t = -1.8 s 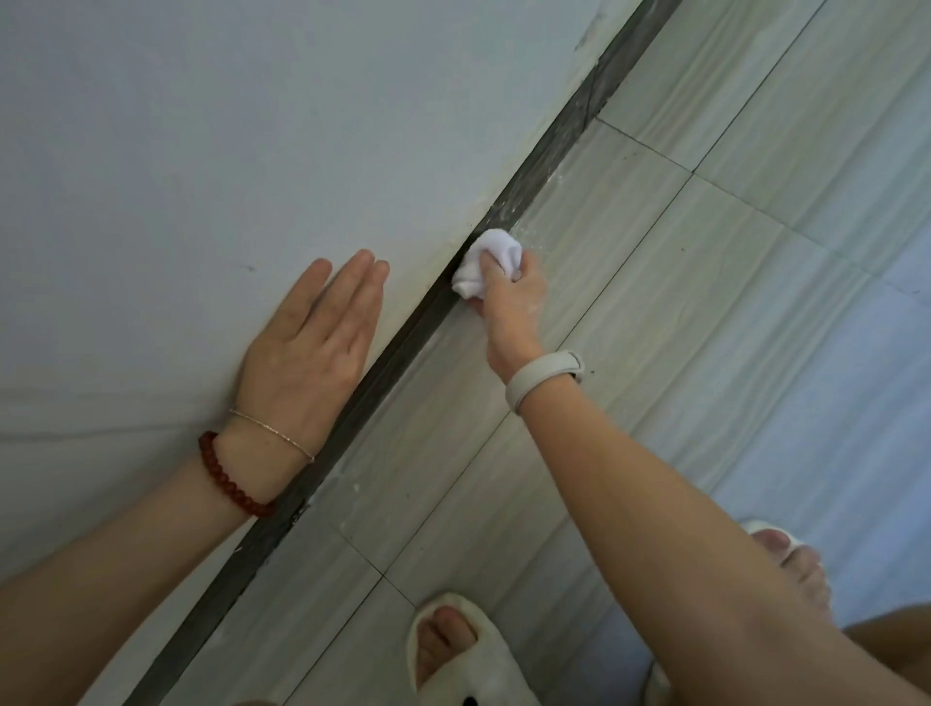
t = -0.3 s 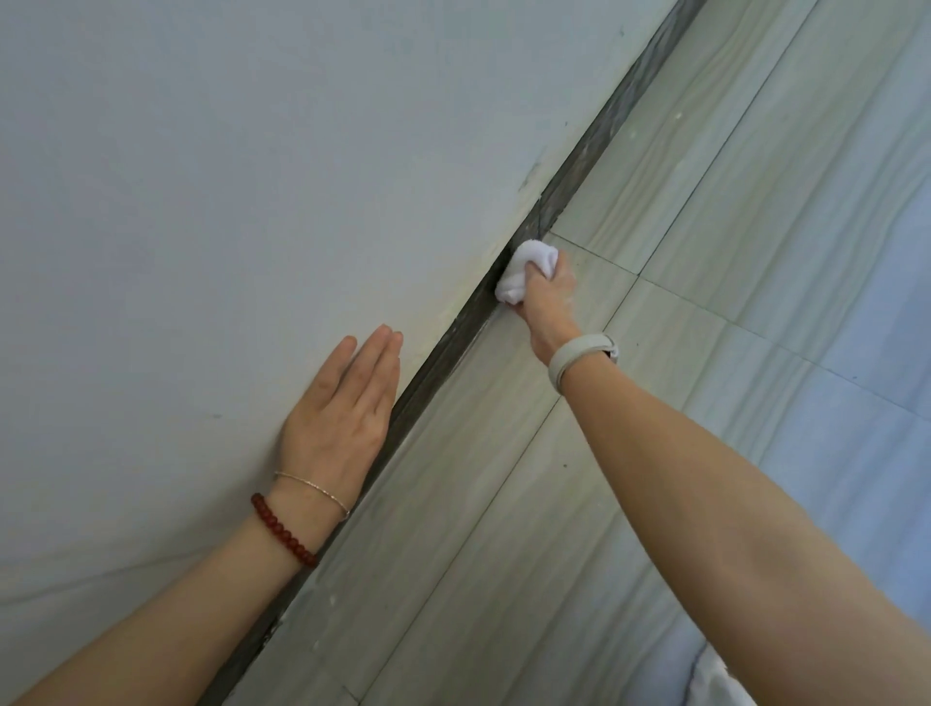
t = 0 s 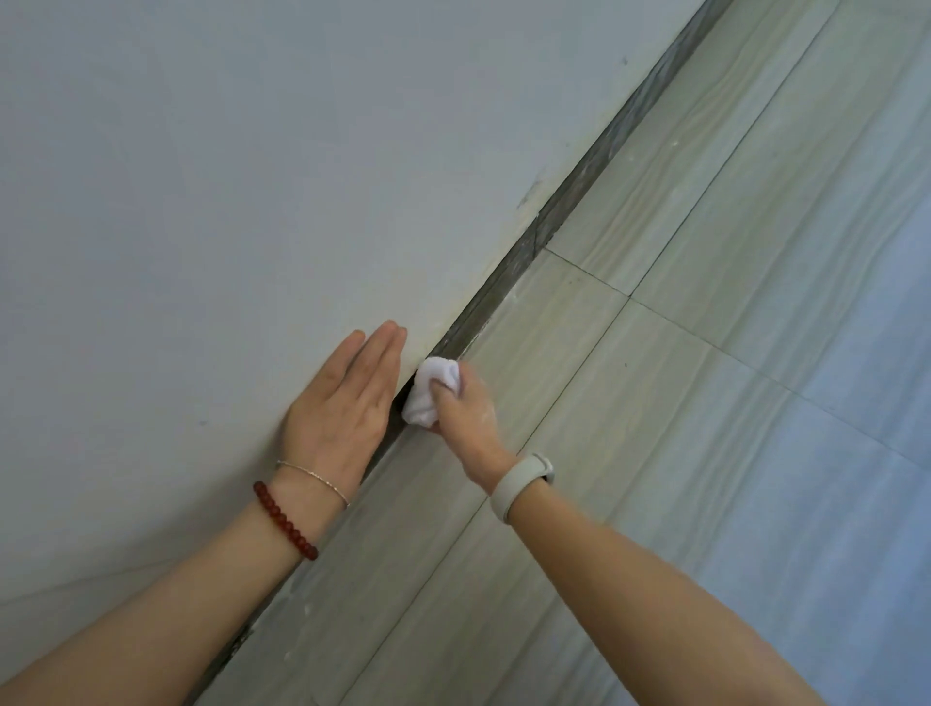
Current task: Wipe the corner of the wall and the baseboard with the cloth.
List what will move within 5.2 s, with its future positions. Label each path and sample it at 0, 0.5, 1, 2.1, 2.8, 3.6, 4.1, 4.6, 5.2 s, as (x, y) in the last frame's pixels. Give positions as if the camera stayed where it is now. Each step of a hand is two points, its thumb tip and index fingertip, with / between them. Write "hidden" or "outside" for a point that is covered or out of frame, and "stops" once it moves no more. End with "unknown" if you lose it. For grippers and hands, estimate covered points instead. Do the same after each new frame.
white cloth: (431, 389) (551, 247) (551, 225) (638, 223) hidden outside (711, 39) (613, 205) (643, 102)
left hand: (366, 384)/(394, 346) (380, 358)/(396, 330) (413, 296)/(438, 267) (478, 249)/(517, 205) unknown
right hand: (439, 376)/(433, 369) (556, 248)/(559, 232) (555, 222)/(555, 217) (652, 213)/(647, 203) unknown

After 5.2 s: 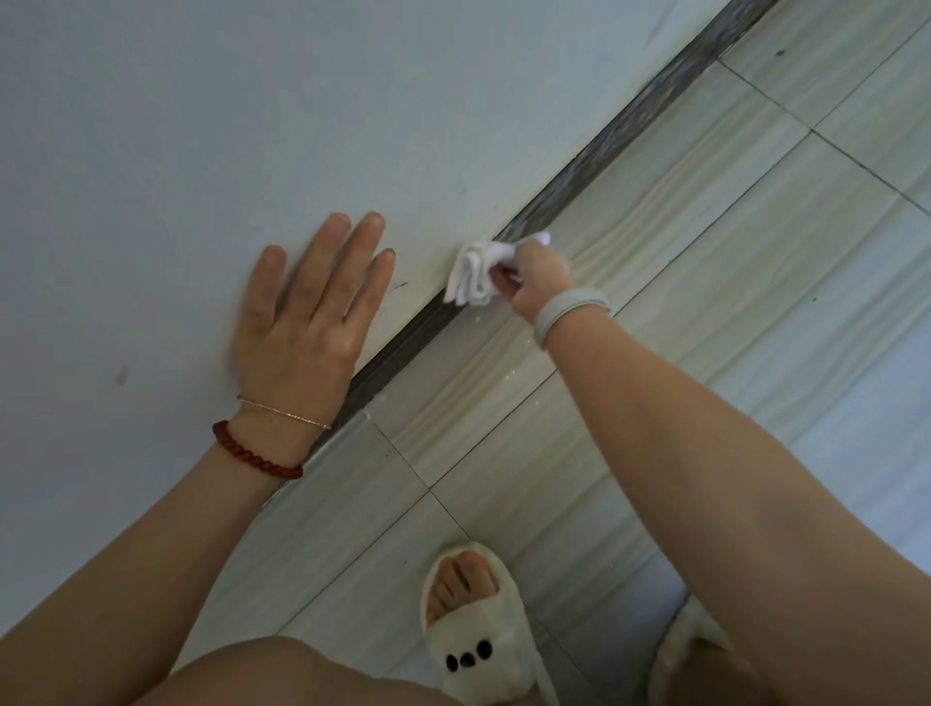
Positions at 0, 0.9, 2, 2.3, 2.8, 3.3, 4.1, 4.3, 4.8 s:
white cloth: (487, 268) (567, 224) (548, 214) (736, 35) (638, 116) (746, 58) outside outside hidden
left hand: (349, 269)/(377, 241) (418, 241)/(456, 198) (551, 163)/(546, 78) (546, 163)/(543, 77) (559, 73)/outside (582, 26)/outside (657, 16)/outside outside unknown
right hand: (531, 243)/(503, 271) (581, 222)/(569, 229) (564, 186)/(571, 167) (732, 46)/(744, 25) (649, 113)/(645, 79) (751, 75)/(758, 33) outside outside unknown

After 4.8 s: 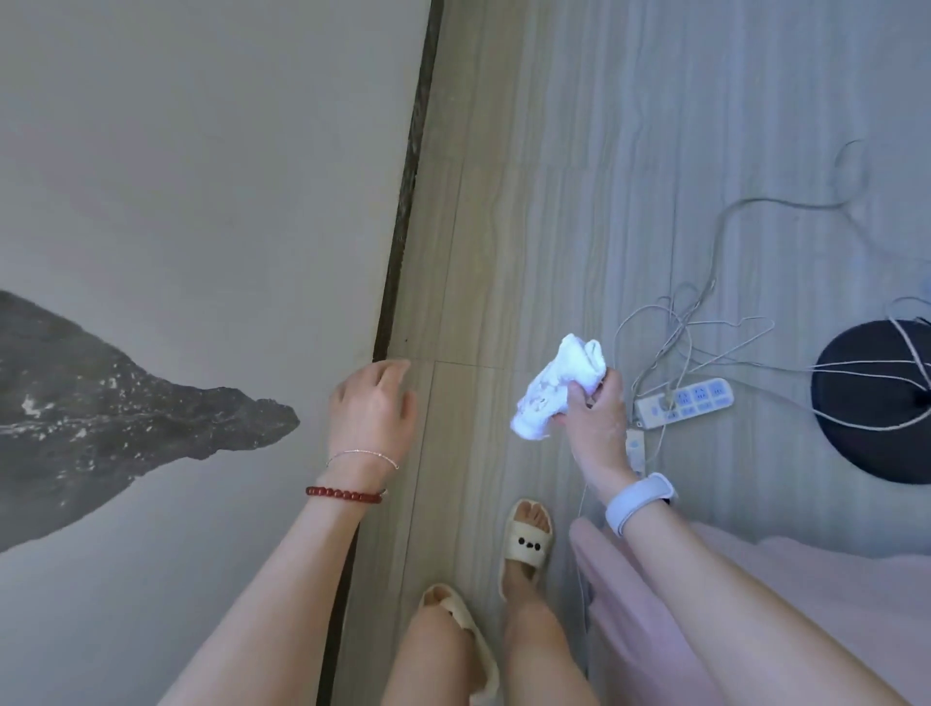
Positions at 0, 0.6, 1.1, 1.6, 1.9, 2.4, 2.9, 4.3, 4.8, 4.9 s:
white cloth: (559, 383) (481, 214) (427, 230) (396, 329) (386, 322) (399, 273) (400, 245) (408, 193) (403, 216) (404, 201)
left hand: (399, 396)/(402, 371) (359, 266)/(355, 248) (365, 252)/(365, 243) (350, 286)/(351, 267) (351, 281)/(351, 264) (346, 288)/(352, 262) (355, 288)/(357, 259) (377, 191)/(376, 175) (367, 205)/(369, 180) (368, 205)/(369, 180)
right hand: (570, 385)/(577, 380) (494, 208)/(495, 212) (430, 230)/(431, 229) (398, 333)/(397, 328) (390, 326)/(383, 321) (403, 280)/(399, 273) (406, 248)/(399, 235) (410, 193)/(406, 186) (409, 218)/(403, 209) (410, 203)/(402, 194)

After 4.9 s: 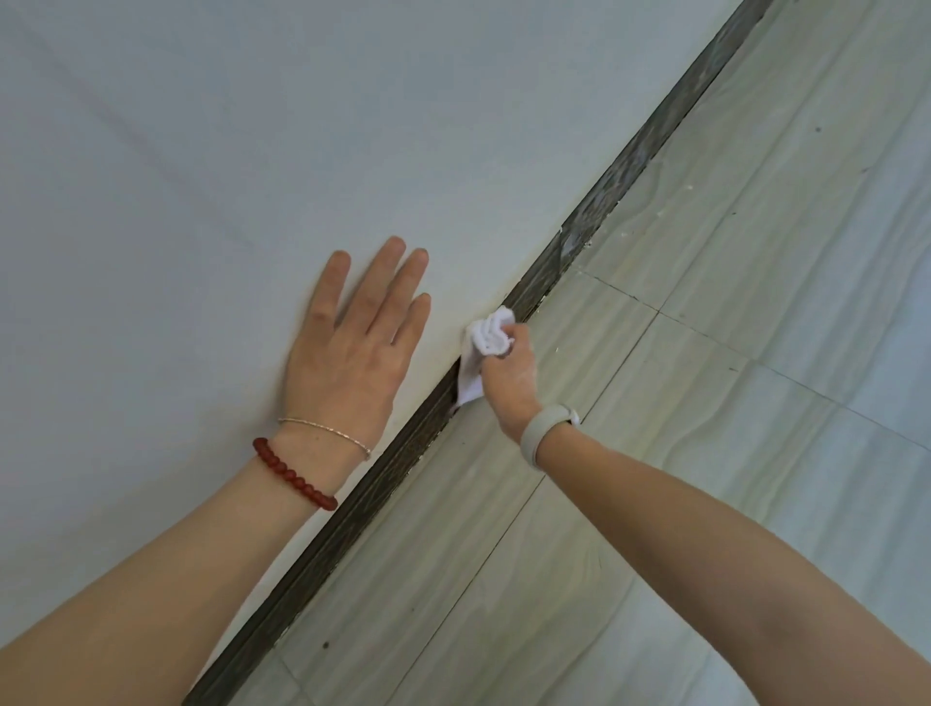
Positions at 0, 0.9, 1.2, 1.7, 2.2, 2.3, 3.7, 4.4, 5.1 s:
white cloth: (483, 348) (564, 247) (629, 235) (698, 272) hidden hidden (635, 244) (601, 200) (663, 146)
left hand: (363, 342)/(397, 286) (469, 256)/(509, 203) (460, 256)/(510, 197) (474, 292)/(500, 216) unknown
right hand: (495, 359)/(488, 332) (563, 246)/(567, 232) (618, 265)/(633, 242) (692, 309)/(699, 283) unknown

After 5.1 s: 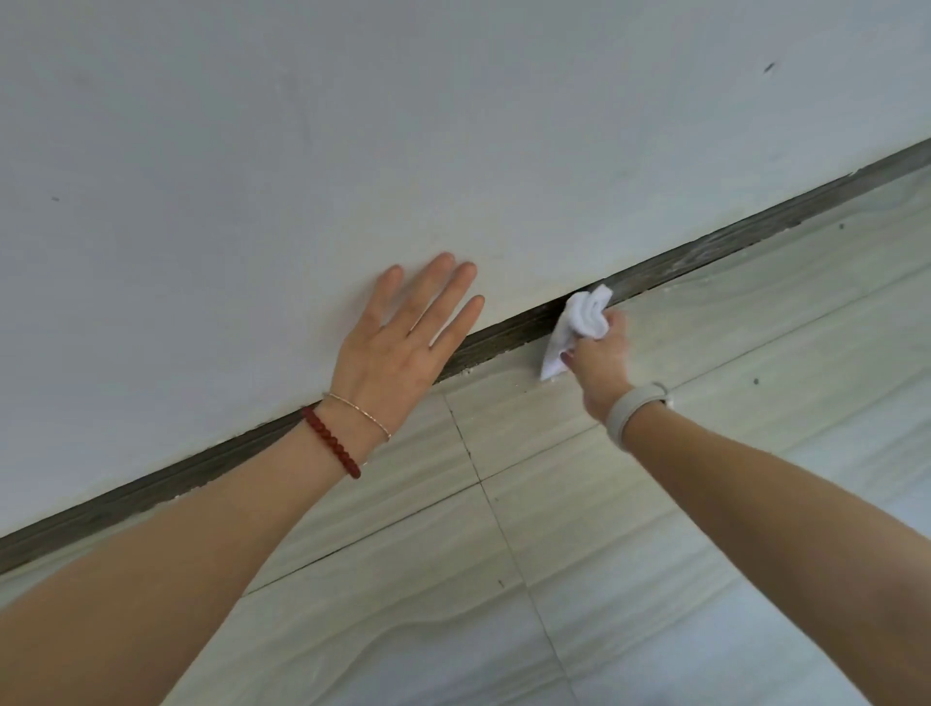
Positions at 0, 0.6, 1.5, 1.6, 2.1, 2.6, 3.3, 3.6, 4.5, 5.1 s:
white cloth: (577, 323) (667, 268) (497, 344) (523, 345) outside hidden outside outside (715, 252) (732, 248)
left hand: (426, 304)/(468, 277) (426, 296)/(504, 258) (415, 299)/(498, 249) (416, 299)/(492, 248) (668, 384)/(690, 262) unknown
right hand: (576, 344)/(585, 318) (659, 282)/(670, 259) (504, 344)/(504, 332) (522, 354)/(526, 337) outside unknown

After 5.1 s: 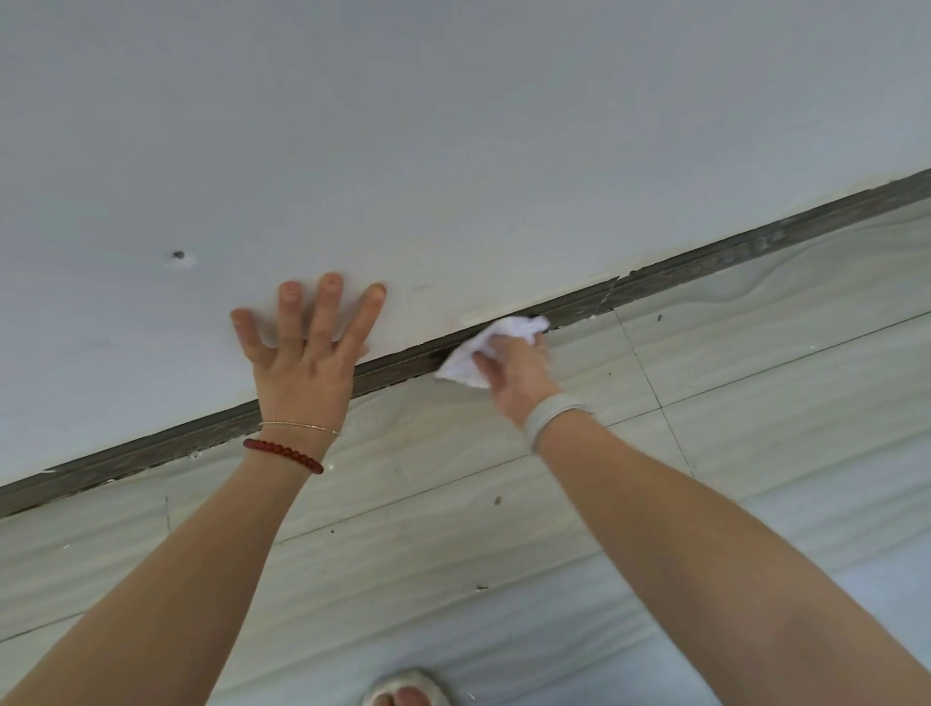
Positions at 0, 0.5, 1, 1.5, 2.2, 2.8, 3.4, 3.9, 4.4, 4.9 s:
white cloth: (489, 346) (459, 349) (775, 265) (630, 284) (613, 295) (616, 329) hidden hidden hidden outside
left hand: (360, 325)/(374, 283) (335, 350)/(373, 280) (536, 303)/(596, 261) (608, 211)/(717, 156) (662, 184)/(729, 162) (642, 187)/(716, 154) unknown
right hand: (485, 339)/(518, 319) (457, 351)/(479, 326) (766, 280)/(793, 262) (639, 280)/(635, 265) (607, 304)/(619, 273) (626, 334)/(616, 326) unknown

